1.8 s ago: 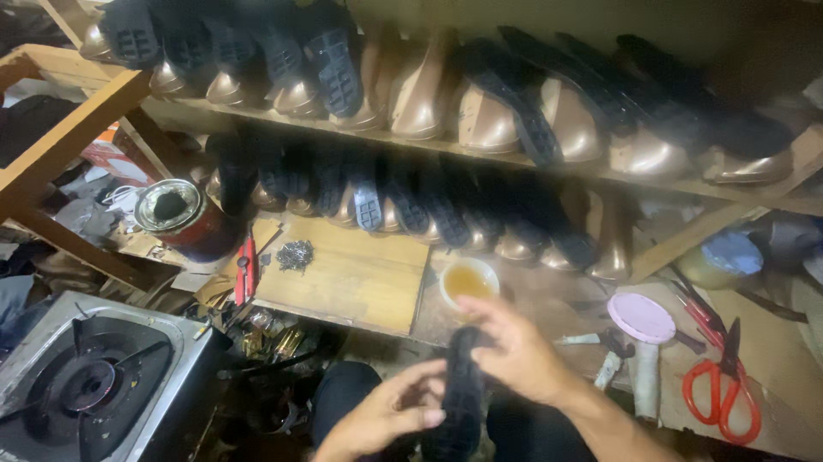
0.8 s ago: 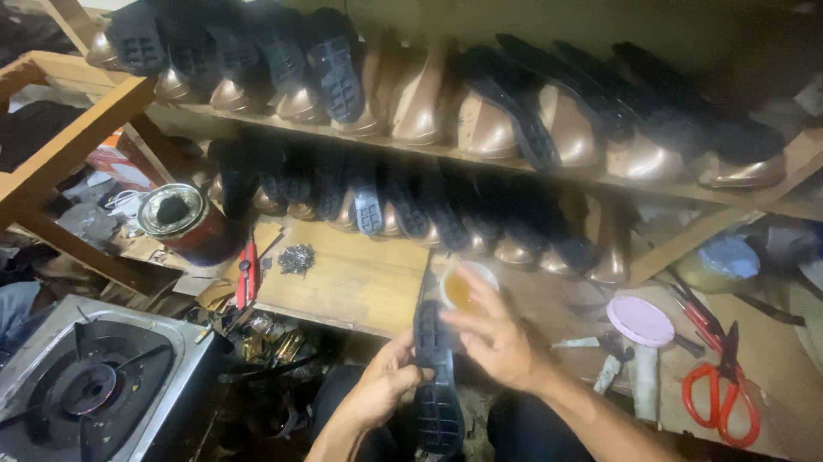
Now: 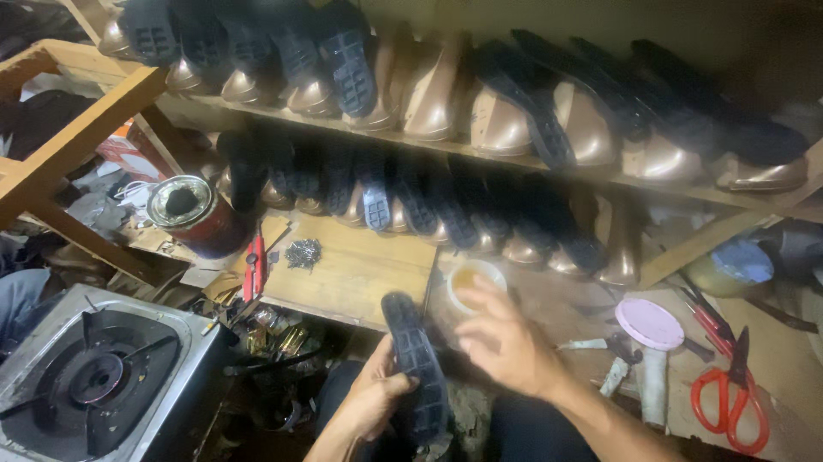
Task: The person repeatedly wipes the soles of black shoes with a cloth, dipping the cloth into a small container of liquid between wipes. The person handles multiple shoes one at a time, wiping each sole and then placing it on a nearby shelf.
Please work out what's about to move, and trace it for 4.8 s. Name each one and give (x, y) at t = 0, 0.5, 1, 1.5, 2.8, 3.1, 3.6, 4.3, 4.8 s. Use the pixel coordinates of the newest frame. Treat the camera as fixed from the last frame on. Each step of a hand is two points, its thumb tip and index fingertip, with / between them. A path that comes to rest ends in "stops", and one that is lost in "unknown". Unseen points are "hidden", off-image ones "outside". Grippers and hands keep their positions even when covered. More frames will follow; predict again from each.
black rubber shoe sole: (417, 366) (410, 355) (424, 373) (422, 349) (482, 297) (434, 23) (411, 52) (404, 78) (404, 78)
black rubber shoe sole: (527, 103) (527, 103) (527, 103) (527, 103) (527, 103) (527, 103) (527, 103) (527, 103) (517, 89)
left hand: (411, 382)/(419, 334) (406, 372)/(417, 329) (410, 404)/(427, 342) (413, 379)/(418, 317) (388, 359)/(387, 337) (394, 365)/(395, 350) (389, 363)/(393, 350) (390, 364)/(394, 349) (401, 351)/(399, 383)
right hand: (468, 344)/(463, 337) (478, 365)/(453, 366) (469, 353)/(458, 339) (468, 371)/(447, 364) (496, 328)/(477, 231) (449, 120)/(487, 31) (410, 90)/(431, 34) (499, 129)/(501, 93) (518, 133)/(530, 87)

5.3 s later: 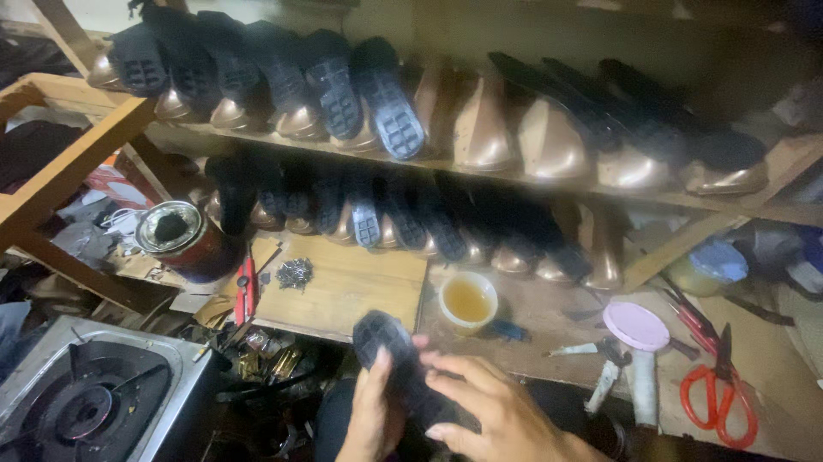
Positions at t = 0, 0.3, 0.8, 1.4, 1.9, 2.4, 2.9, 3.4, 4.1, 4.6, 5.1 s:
black rubber shoe sole: (401, 368) (408, 392) (423, 404) (429, 398) (429, 372) (421, 397) (426, 379) (411, 357) (464, 409) (443, 392) (422, 385)
left hand: (387, 354)/(418, 342) (399, 371)/(418, 372) (413, 387)/(429, 368) (410, 368)/(427, 351) (426, 388)/(428, 358) (422, 416)/(428, 367) (425, 404)/(431, 353) (416, 370)/(409, 331) (444, 432)/(455, 382) (442, 408)/(441, 362) (416, 383)/(423, 359)
right hand: (440, 414)/(438, 365) (457, 334)/(459, 294) (477, 371)/(463, 358) (469, 395)/(447, 392) (456, 393)/(448, 346) (465, 362)/(461, 352) (478, 409)/(451, 412) (465, 429)/(447, 421) (474, 368)/(462, 320) (444, 375)/(446, 333) (460, 327)/(468, 303)

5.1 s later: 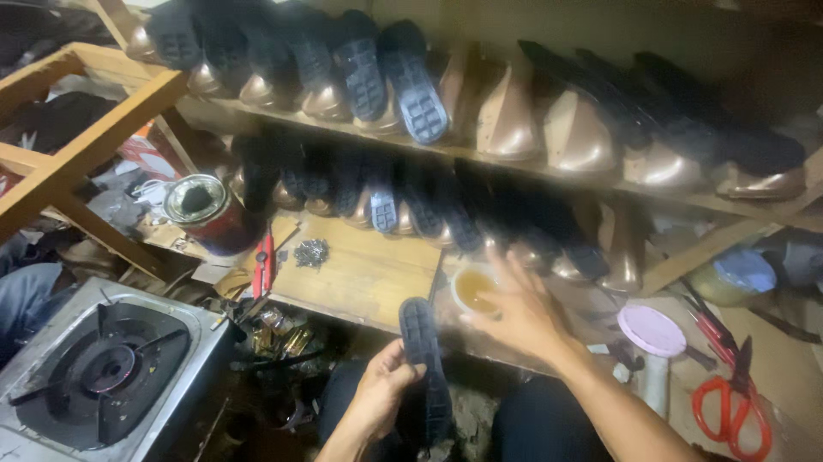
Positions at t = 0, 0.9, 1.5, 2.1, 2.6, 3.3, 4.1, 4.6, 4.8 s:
black rubber shoe sole: (427, 372) (432, 374) (436, 373) (432, 371) (430, 366) (417, 336) (446, 413) (514, 65) (491, 91)
left hand: (421, 370)/(430, 348) (426, 369)/(433, 342) (431, 399)/(441, 341) (428, 397)/(440, 349) (422, 399)/(437, 339) (425, 354)/(415, 313) (393, 422)/(421, 395) (396, 373)/(397, 348) (392, 374)/(397, 356)
right hand: (469, 320)/(479, 297) (483, 345)/(463, 338) (469, 365)/(448, 335) (486, 326)/(487, 318) (478, 385)/(447, 376) (479, 383)/(456, 373) (513, 409)/(465, 360) (533, 166)/(569, 78) (506, 139)/(532, 62)

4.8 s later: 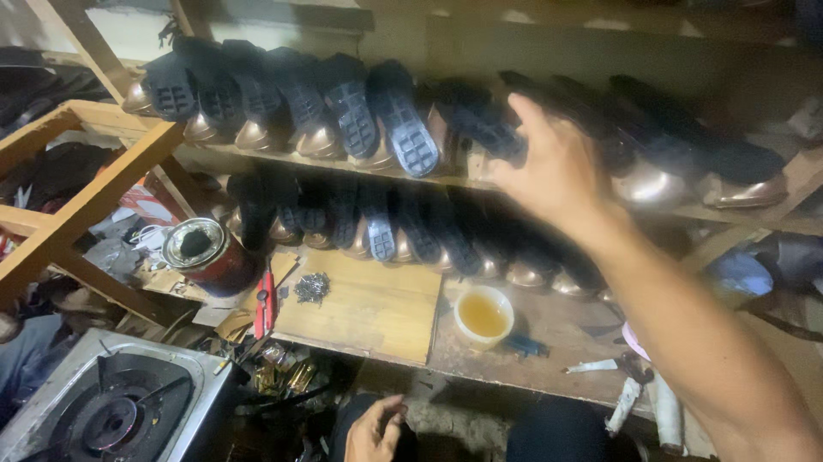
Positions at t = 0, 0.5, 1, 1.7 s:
black rubber shoe sole: (480, 119) (446, 113) (458, 129) (458, 129)
black rubber shoe sole: (572, 105) (572, 105) (559, 104) (417, 349)
left hand: (402, 404)/(405, 385) (399, 409)/(404, 392) (407, 397)/(403, 399) (404, 388)/(411, 352)
right hand: (498, 163)/(516, 90) (451, 130)/(463, 88) (574, 151)/(576, 117) (473, 409)/(468, 383)

